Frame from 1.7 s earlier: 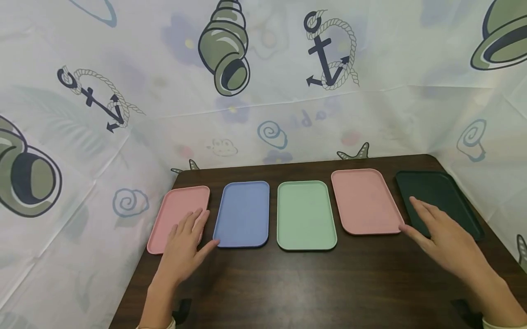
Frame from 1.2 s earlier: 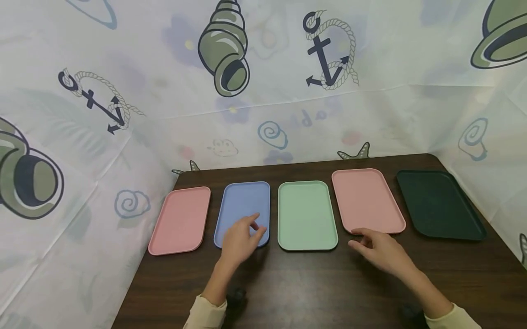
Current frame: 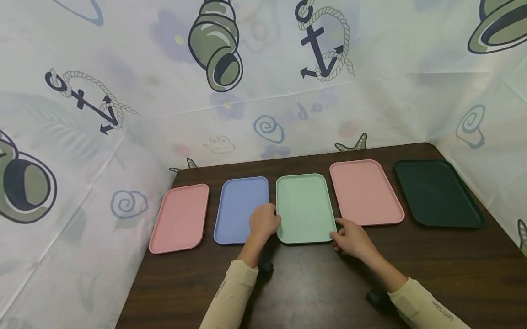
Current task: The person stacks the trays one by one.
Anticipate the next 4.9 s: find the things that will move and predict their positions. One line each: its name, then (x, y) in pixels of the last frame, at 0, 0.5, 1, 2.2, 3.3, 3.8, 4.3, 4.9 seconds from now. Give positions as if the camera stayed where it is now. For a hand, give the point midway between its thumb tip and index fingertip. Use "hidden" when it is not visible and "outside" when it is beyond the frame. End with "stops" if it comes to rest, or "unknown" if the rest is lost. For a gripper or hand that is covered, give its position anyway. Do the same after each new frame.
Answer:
light green tray: (305, 208) (300, 201) (300, 196) (294, 189) stops
blue tray: (242, 209) (242, 209) (242, 209) (242, 209) (242, 209) (242, 217) (242, 234) (269, 242)
left hand: (267, 216) (263, 208) (263, 204) (256, 216) (210, 232) (209, 241) (213, 264) (243, 276)
right hand: (325, 225) (323, 215) (322, 211) (321, 212) (260, 235) (259, 241) (266, 248) (300, 264)

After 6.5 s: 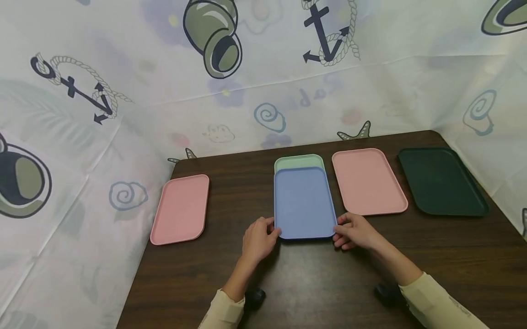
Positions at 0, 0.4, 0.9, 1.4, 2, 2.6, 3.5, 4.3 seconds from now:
blue tray: (304, 203) (306, 196) (307, 190) (307, 187) (310, 184) (319, 181) stops
left hand: (272, 226) (271, 216) (273, 210) (272, 206) (272, 204) (273, 211) (332, 225) (359, 219)
right hand: (328, 226) (326, 218) (327, 211) (325, 207) (325, 204) (325, 207) (372, 183) (390, 174)

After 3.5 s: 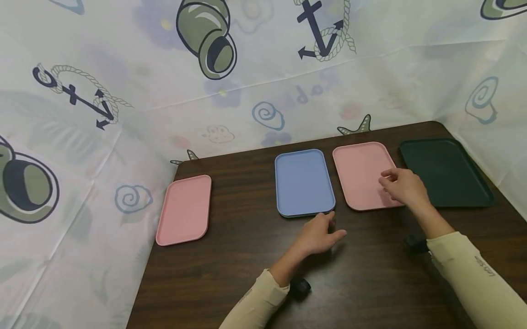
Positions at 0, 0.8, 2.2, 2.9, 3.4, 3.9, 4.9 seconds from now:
pink tray: (367, 175) (372, 175) (346, 206) (312, 214) (309, 203) (307, 195) (306, 181)
left hand: (332, 221) (359, 215) (307, 237) (276, 246) (274, 228) (274, 219) (273, 203)
right hand: (372, 178) (391, 168) (367, 204) (333, 210) (329, 204) (327, 199) (323, 184)

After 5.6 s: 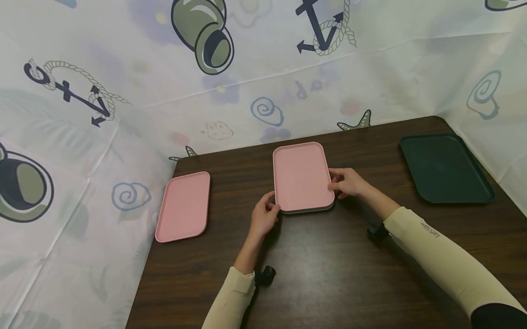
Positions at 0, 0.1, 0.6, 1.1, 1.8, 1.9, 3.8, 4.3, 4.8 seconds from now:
dark green tray: (445, 168) (445, 168) (445, 168) (445, 168) (445, 168) (445, 168) (421, 183) (409, 193) (374, 205)
left hand: (271, 199) (271, 199) (271, 199) (273, 209) (338, 228) (357, 219) (378, 198) (369, 212) (339, 233)
right hand: (321, 178) (321, 178) (322, 180) (326, 190) (405, 172) (436, 167) unknown

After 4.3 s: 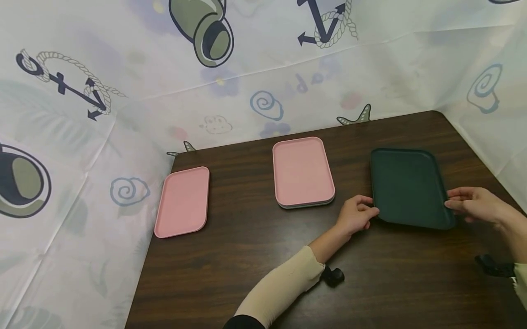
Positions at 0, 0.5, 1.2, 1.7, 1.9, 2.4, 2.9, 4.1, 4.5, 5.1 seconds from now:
dark green tray: (410, 187) (376, 199) (324, 219) (313, 205) (310, 200) (307, 192) (305, 185) (303, 173) stops
left hand: (369, 207) (340, 228) (291, 249) (277, 233) (274, 227) (270, 217) (269, 208) (268, 193) stops
right hand: (437, 196) (400, 204) (350, 221) (336, 211) (332, 206) (328, 200) (326, 192) (323, 178) stops

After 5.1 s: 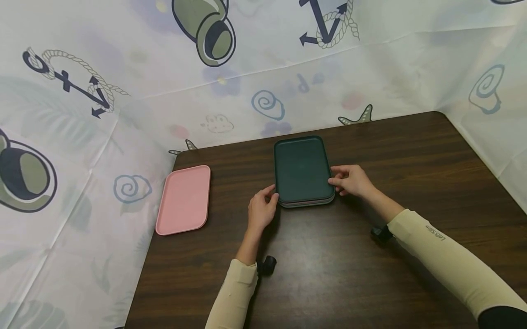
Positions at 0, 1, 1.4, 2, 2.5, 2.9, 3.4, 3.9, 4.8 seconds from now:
pink tray: (184, 199) (184, 199) (184, 199) (184, 199) (185, 199) (192, 203) (197, 205) (200, 208) (223, 202)
left hand: (270, 189) (271, 206) (239, 222) (158, 225) (155, 232) (164, 234) (176, 237) (180, 237) (204, 239)
right hand: (323, 175) (324, 184) (288, 203) (228, 223) (222, 215) (225, 214) (226, 212) (227, 210) (255, 211)

